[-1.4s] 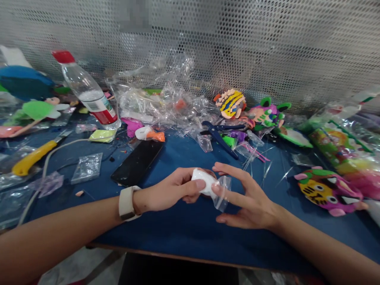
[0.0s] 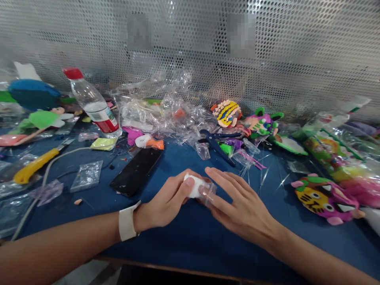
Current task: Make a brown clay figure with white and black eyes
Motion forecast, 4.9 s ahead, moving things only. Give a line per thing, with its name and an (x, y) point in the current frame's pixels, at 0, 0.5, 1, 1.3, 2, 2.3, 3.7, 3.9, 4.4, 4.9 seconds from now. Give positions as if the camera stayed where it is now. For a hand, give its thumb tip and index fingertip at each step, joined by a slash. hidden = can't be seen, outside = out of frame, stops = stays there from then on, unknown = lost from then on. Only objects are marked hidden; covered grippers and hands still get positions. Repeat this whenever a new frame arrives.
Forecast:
small plastic bag of white clay: (199, 188) (200, 193) (200, 196) (202, 187) (202, 190) (204, 196) (184, 161) stops
lump of white clay: hidden hidden hidden hidden (224, 196) (225, 199) (247, 182) (231, 203) (207, 204) (216, 196)
left hand: (195, 177)/(202, 189) (198, 181)/(208, 192) (202, 187)/(206, 196) (199, 174)/(199, 188) (196, 175)/(200, 186) (203, 184)/(207, 194) (195, 187)/(205, 175) (211, 210)/(223, 200) (212, 213)/(213, 203) (209, 204)/(205, 204)
right hand: (214, 199)/(201, 192) (214, 198)/(194, 190) (212, 201)/(200, 198) (207, 203)/(209, 199) (214, 197)/(214, 191) (214, 200)/(211, 196) (236, 171)/(237, 159) (219, 196)/(224, 168) (206, 207)/(208, 193) (213, 195)/(210, 195)

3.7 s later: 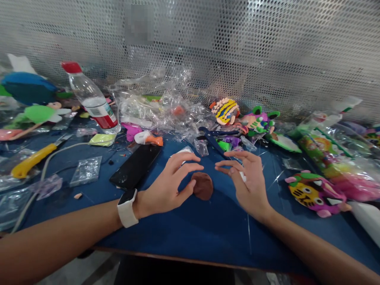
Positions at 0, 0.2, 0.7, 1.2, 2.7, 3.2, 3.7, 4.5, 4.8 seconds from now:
lump of white clay: (243, 177) (227, 196) (205, 198) (213, 190) (199, 185) (186, 194) (187, 191) (212, 207) (206, 198)
left hand: (194, 181)/(203, 170) (208, 204)/(220, 194) (209, 206)/(210, 197) (206, 197)/(202, 198) (194, 183)/(206, 186) (203, 190)/(198, 198) (201, 192)/(204, 184) (212, 213)/(223, 194) (205, 202)/(218, 180)
right hand: (233, 167)/(234, 155) (216, 190)/(221, 163) (203, 201)/(206, 188) (210, 189)/(207, 189) (235, 161)/(231, 165) (225, 178)/(218, 185) (211, 194)/(205, 188) (203, 212)/(205, 210) (205, 203)/(204, 200)

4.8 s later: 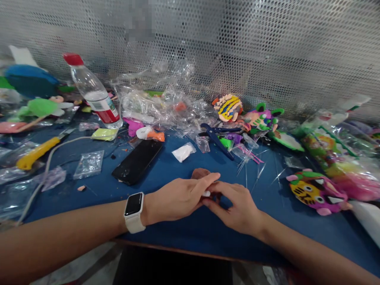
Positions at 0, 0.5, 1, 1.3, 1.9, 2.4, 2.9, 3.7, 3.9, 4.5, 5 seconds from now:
small white clay eye: hidden (244, 156) (227, 172) (216, 181) (217, 188) (217, 191) (216, 188) (214, 185) stops
left hand: (206, 197)/(219, 176) (201, 184)/(207, 182) (205, 191)/(191, 196) (202, 181)/(206, 176) (199, 179)/(205, 179) (198, 181)/(206, 180) (193, 172)/(190, 176) (184, 171)/(188, 170) (186, 171)/(188, 171) (189, 172)/(190, 169) (189, 174)/(189, 173)
right hand: (205, 198)/(204, 195) (246, 155)/(243, 152) (221, 177)/(215, 177) (215, 188)/(208, 176) (214, 191)/(212, 190) (217, 193)/(208, 188) (214, 192)/(209, 191) (214, 187)/(210, 184) (213, 187)/(211, 183) (216, 182)/(212, 182) (212, 187)/(214, 183)

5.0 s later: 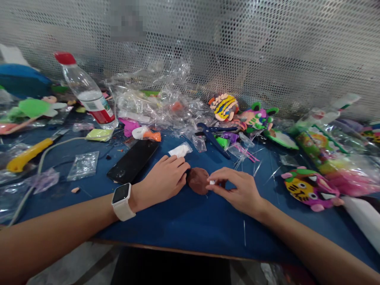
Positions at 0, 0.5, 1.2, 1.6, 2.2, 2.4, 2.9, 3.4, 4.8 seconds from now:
small white clay eye: (212, 182) hidden hidden hidden hidden hidden (215, 176) (207, 186) (200, 198)
left hand: (186, 173)/(186, 173) (186, 174)/(190, 174) (186, 175)/(197, 169) (185, 175)/(185, 178) (185, 179)/(184, 181) (185, 178)/(184, 182) (185, 179)/(185, 183) (197, 192)/(200, 193) (203, 198)/(205, 193)
right hand: (208, 186)/(210, 183) (212, 174)/(205, 172) (211, 175)/(200, 169) (210, 174)/(205, 173) (209, 175)/(204, 177) (209, 175)/(204, 177) (208, 176)/(206, 172) (204, 191)/(202, 183) (200, 203)/(216, 188)

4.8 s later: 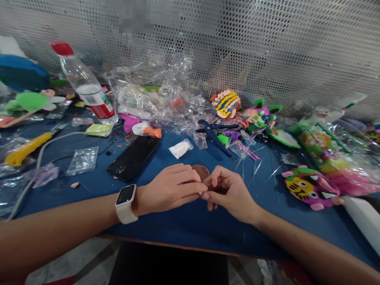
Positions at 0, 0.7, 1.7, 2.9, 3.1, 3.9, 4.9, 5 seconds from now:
small white clay eye: (201, 195) (199, 198) hidden hidden hidden (210, 165) (206, 165) (204, 162)
left hand: (203, 195)/(205, 190) (204, 197)/(202, 196) (203, 195)/(201, 195) (204, 197)/(201, 195) (204, 196)/(201, 195) (189, 163)/(196, 161) (189, 165)/(195, 164) (189, 165)/(195, 164)
right hand: (201, 200)/(216, 185) (199, 205)/(208, 183) (200, 205)/(209, 182) (199, 207)/(206, 183) (198, 207)/(205, 183) (209, 166)/(209, 164) (206, 166)/(206, 165) (204, 164)/(205, 162)

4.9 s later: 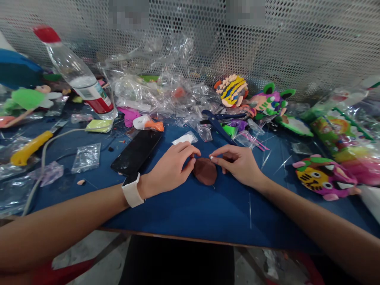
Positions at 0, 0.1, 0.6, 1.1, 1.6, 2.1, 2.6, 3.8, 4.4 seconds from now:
small white clay eye: (211, 158) (209, 154) (209, 160) stops
left hand: (194, 158)/(200, 157) (194, 158)/(200, 157) (194, 159)/(200, 158) (194, 159)/(200, 159) (194, 160)/(199, 160) (193, 159)/(199, 159) (197, 167)/(203, 169) (194, 163)/(198, 161) (206, 179)/(207, 168)
right hand: (211, 158)/(211, 157) (209, 156)/(210, 155) (209, 159)/(207, 158) (211, 164)/(203, 164) (212, 163)/(206, 165) (217, 161)/(209, 163) (218, 163)/(213, 163) (217, 165)/(209, 166) (212, 176)/(208, 173)

